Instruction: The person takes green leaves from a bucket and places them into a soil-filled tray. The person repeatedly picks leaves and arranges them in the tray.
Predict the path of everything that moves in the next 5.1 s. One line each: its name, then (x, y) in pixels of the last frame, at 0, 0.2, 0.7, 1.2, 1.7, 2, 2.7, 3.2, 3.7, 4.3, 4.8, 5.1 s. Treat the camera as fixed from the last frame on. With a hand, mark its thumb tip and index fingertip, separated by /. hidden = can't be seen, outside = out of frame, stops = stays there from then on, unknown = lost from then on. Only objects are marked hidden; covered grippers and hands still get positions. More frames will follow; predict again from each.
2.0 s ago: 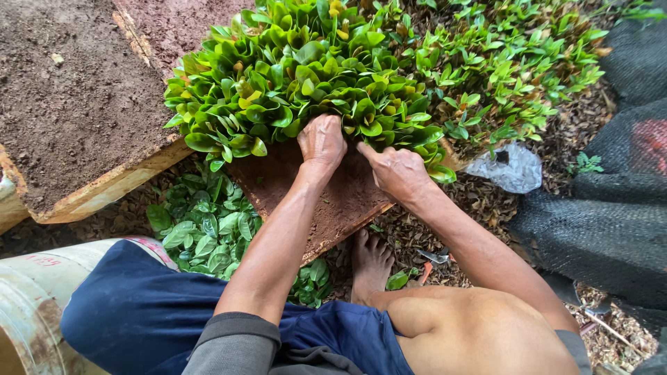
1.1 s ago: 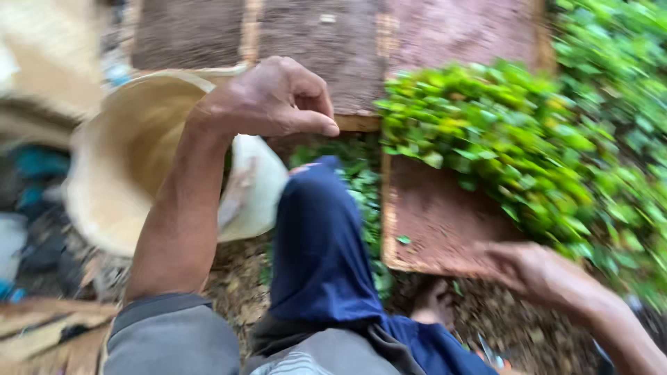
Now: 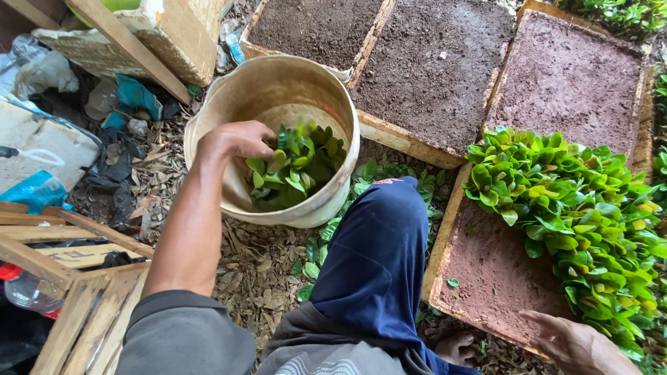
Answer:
green leafy cutting: (293, 149) (284, 156) (292, 140) (567, 218) (608, 216) (656, 209) (610, 218) (657, 212) (567, 240) (584, 222) (659, 236) (591, 237)
left hand: (266, 157)/(273, 157) (265, 151)/(271, 144) (276, 130)/(280, 116) (541, 201)/(554, 184) (533, 221)/(545, 196) (520, 247)/(531, 232) (563, 256)/(567, 240) (488, 295)/(485, 288) (539, 271)/(541, 257) (592, 258)/(597, 240) (651, 262)/(657, 249) (593, 259)/(596, 244)
right hand: (540, 345)/(525, 312) (534, 345)/(520, 305) (517, 316)/(504, 279) (560, 229)/(552, 203) (609, 219)/(602, 205) (658, 212)/(644, 204) (591, 229)/(601, 218) (631, 216)/(630, 203) (569, 262)/(573, 238) (592, 259)/(593, 247) (647, 303)/(639, 291) (573, 319)/(574, 290)

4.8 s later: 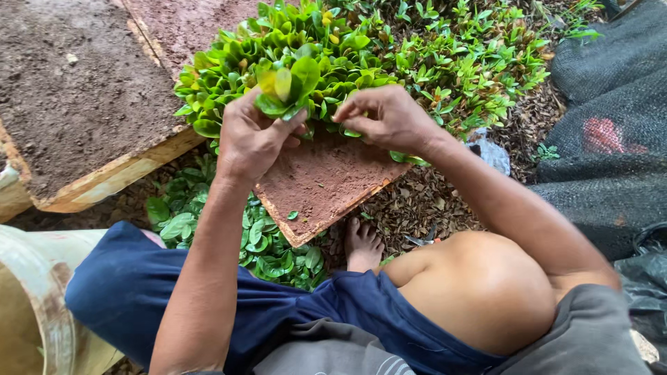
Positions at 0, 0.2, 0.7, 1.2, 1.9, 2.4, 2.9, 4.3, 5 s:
green leafy cutting: (286, 89) (291, 115) (311, 140) (304, 138) (331, 105) (345, 113) (350, 120) hidden hidden
left hand: (302, 112)/(299, 97) (307, 129)/(300, 115) (311, 150)/(301, 133) (305, 160)/(294, 130) (331, 110)/(327, 102) (332, 116)/(336, 107) (335, 121)/(342, 113) (26, 313)/(21, 308) outside
right hand: (349, 128)/(339, 125) (358, 167)/(343, 147) (354, 163)/(352, 140) (340, 154)/(335, 131) (356, 128)/(347, 108) (360, 130)/(352, 124) (364, 131)/(360, 98) (360, 222)/(333, 203) (354, 214)/(322, 200)

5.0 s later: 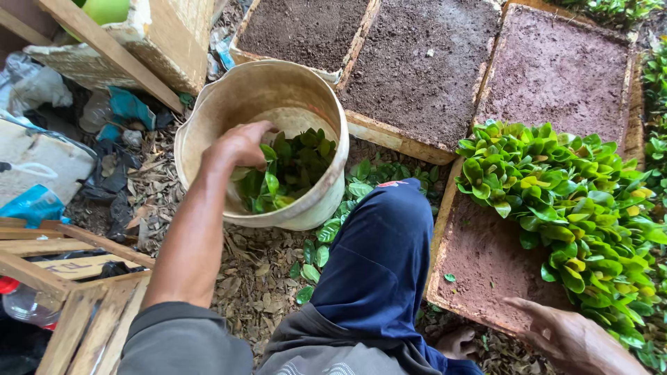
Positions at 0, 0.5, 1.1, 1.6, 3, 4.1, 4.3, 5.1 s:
green leafy cutting: (268, 169) (257, 150) (396, 152) (554, 235) (605, 209) (592, 221) (591, 216) (577, 209)
left hand: (260, 160)/(273, 135) (242, 150)/(254, 129) (382, 144)/(389, 136) (519, 204)/(516, 229) (521, 229)/(520, 226) (515, 229)/(520, 222) (502, 235)/(500, 233) (538, 235)/(540, 224)
right hand: (532, 337)/(510, 295) (504, 309)/(486, 264) (500, 243)/(506, 189) (555, 252)/(576, 218) (577, 213)/(571, 208) (560, 220)/(564, 208) (567, 218)/(560, 210) (587, 244)/(590, 208)

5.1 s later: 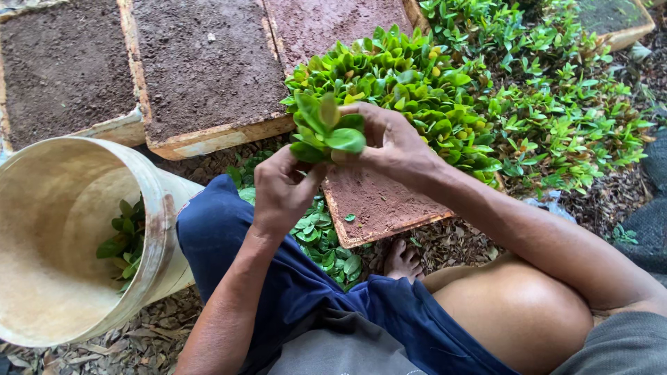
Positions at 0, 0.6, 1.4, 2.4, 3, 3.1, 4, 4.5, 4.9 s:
green leafy cutting: (326, 129) (353, 110) (405, 123) (415, 134) (412, 141) (416, 138) hidden hidden hidden
left hand: (327, 165)/(325, 154) (366, 133)/(363, 120) (407, 138)/(404, 122) (400, 140)/(408, 133) (396, 149)/(401, 144) (402, 147)/(405, 135) (131, 265)/(109, 207) (168, 252)/(166, 215) (88, 247)/(66, 218)
right hand: (336, 156)/(327, 124) (404, 148)/(399, 111) (426, 168)/(426, 130) (433, 159)/(455, 119) (436, 171)/(456, 133) (443, 167)/(461, 125) (398, 241)/(372, 215) (399, 236)/(372, 216) (379, 240)/(354, 216)

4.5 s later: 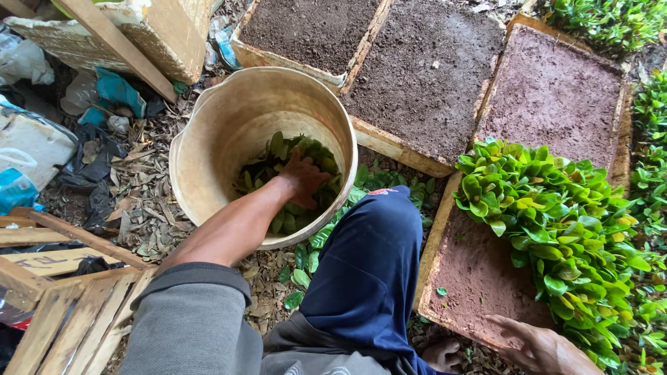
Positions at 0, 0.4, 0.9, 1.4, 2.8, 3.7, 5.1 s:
green leafy sprigs: hidden (289, 155) (262, 176) (267, 169) (292, 171) (303, 170) (284, 208)
left hand: (311, 208)/(327, 179) (279, 167)/(278, 135) (252, 180)/(256, 142) (247, 175)/(261, 152) (273, 172)/(262, 152) (305, 179)/(300, 161) (292, 200)/(291, 166)
right hand: (508, 353)/(489, 313) (502, 347)/(486, 305) (487, 330)/(470, 288) (367, 218)/(359, 175) (319, 170)/(312, 128) (320, 169)/(307, 125) (324, 166)/(311, 160)

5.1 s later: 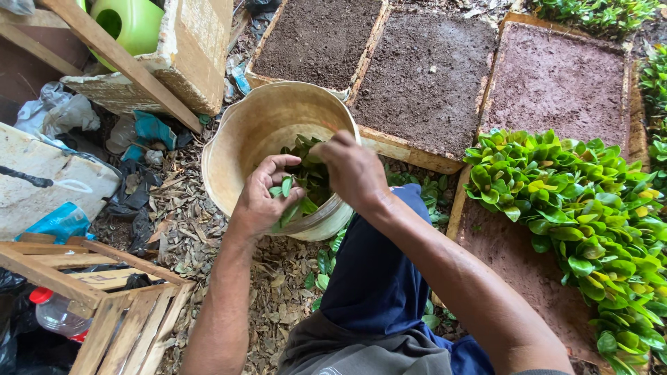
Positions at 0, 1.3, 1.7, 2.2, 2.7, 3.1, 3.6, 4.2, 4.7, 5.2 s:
green leafy sprigs: (293, 198) (415, 189) (419, 194) (430, 192) (425, 203) (439, 184) (466, 180) (612, 199) (603, 254) (575, 240)
left hand: (299, 190)/(296, 161) (422, 182)/(430, 149) (425, 192)/(441, 155) (440, 195)/(459, 140) (442, 202)/(460, 159) (451, 172)/(450, 167) (476, 169)/(476, 160) (604, 183)/(607, 176) (581, 291)/(556, 253) (586, 308)/(571, 254)
right hand: (325, 157)/(314, 153) (448, 192)/(458, 169) (477, 161)/(473, 160) (440, 181)/(437, 173) (476, 170)/(481, 162) (471, 191)/(470, 178) (475, 187)/(494, 166) (629, 201)/(637, 189) (614, 257)/(613, 249) (590, 253)/(579, 248)

